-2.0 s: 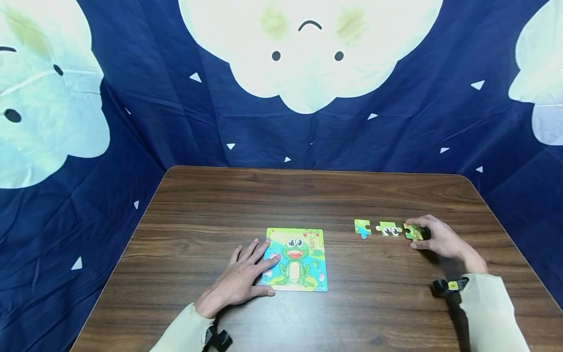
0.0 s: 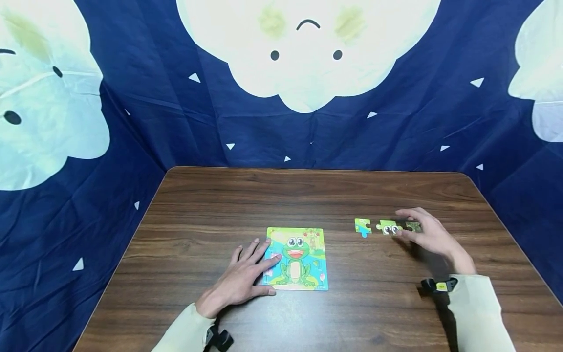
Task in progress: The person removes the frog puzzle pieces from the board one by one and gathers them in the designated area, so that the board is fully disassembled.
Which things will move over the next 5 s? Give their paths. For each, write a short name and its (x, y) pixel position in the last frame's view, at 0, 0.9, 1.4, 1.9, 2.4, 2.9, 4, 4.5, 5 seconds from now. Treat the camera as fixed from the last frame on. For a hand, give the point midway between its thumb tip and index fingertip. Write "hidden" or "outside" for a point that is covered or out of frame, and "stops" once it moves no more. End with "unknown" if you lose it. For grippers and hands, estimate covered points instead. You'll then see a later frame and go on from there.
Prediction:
right hand: (391, 222) (332, 228) (301, 236) (280, 245) (269, 253) (266, 258) (264, 258) (265, 257) (269, 254)

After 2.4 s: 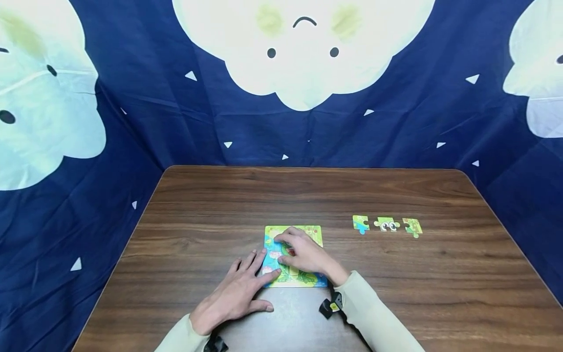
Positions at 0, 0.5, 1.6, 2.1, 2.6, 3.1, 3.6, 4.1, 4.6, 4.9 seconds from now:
blue puzzle piece with pink lotus: (274, 255) (275, 255) (277, 254) (277, 254) (281, 251) (292, 246) (305, 247) (326, 246) (345, 244) (354, 244)
right hand: (268, 251) (265, 256) (262, 256) (263, 255) (267, 252) (278, 248) (290, 249) (311, 247) (331, 245) (341, 245)

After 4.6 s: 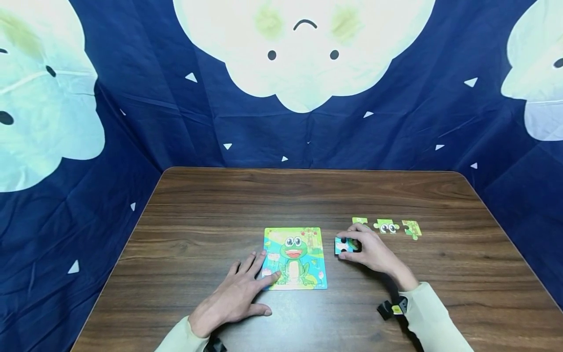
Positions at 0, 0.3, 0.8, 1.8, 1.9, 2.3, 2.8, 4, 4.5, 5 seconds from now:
blue puzzle piece with pink lotus: (345, 245) (354, 246) (363, 248) stops
right hand: (331, 247) (341, 247) (350, 249) (353, 248) (353, 248) (352, 246) (349, 238) (289, 250) (281, 255) (282, 257)

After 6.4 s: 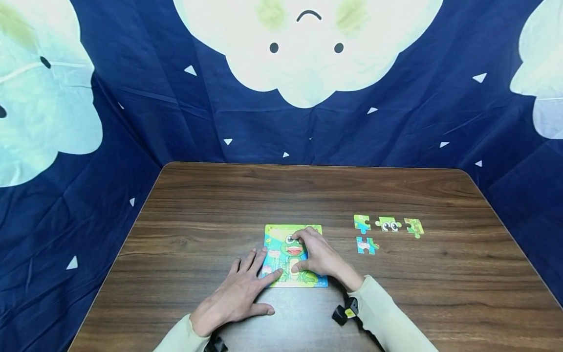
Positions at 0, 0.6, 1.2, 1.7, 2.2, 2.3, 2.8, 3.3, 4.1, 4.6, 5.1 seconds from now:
puzzle piece with frog's mouth: (295, 253) (295, 251) (295, 254) (298, 254) (303, 252) (305, 251) (320, 249) (339, 247) (371, 247) (387, 246) (393, 249)
right hand: (283, 255) (282, 255) (281, 256) (285, 255) (291, 253) (293, 252) (307, 250) (327, 249) (360, 247) (377, 246) (384, 248)

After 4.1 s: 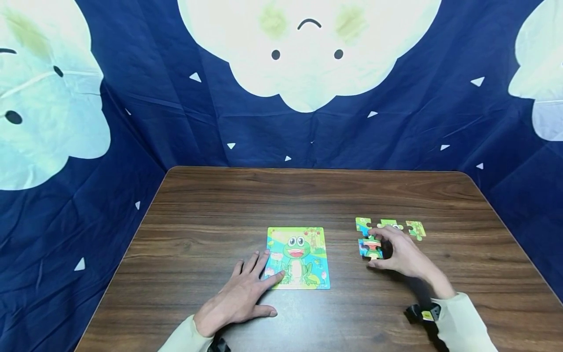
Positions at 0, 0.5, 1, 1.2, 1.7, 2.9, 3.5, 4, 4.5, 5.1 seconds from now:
puzzle piece with frog's mouth: (372, 248) (389, 247) (395, 250) stops
right hand: (362, 249) (379, 247) (386, 250) (386, 250) (384, 251) (375, 235) (337, 234) (304, 245) (295, 258) (295, 261)

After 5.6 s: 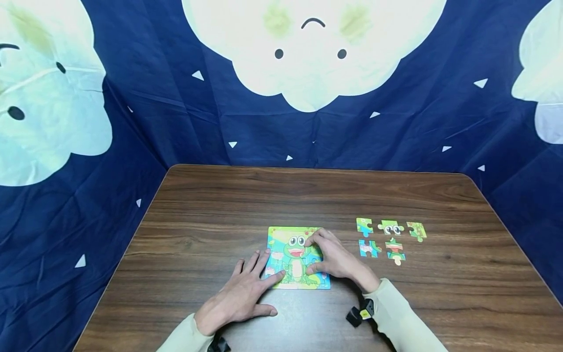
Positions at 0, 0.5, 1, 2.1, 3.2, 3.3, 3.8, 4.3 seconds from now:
blue-green puzzle piece with pond: (314, 257) (313, 256) (313, 257) (316, 255) (355, 247) (359, 246) (378, 248) (398, 249)
right hand: (297, 262) (298, 261) (297, 262) (299, 259) (341, 250) (345, 249) (364, 248) (384, 249)

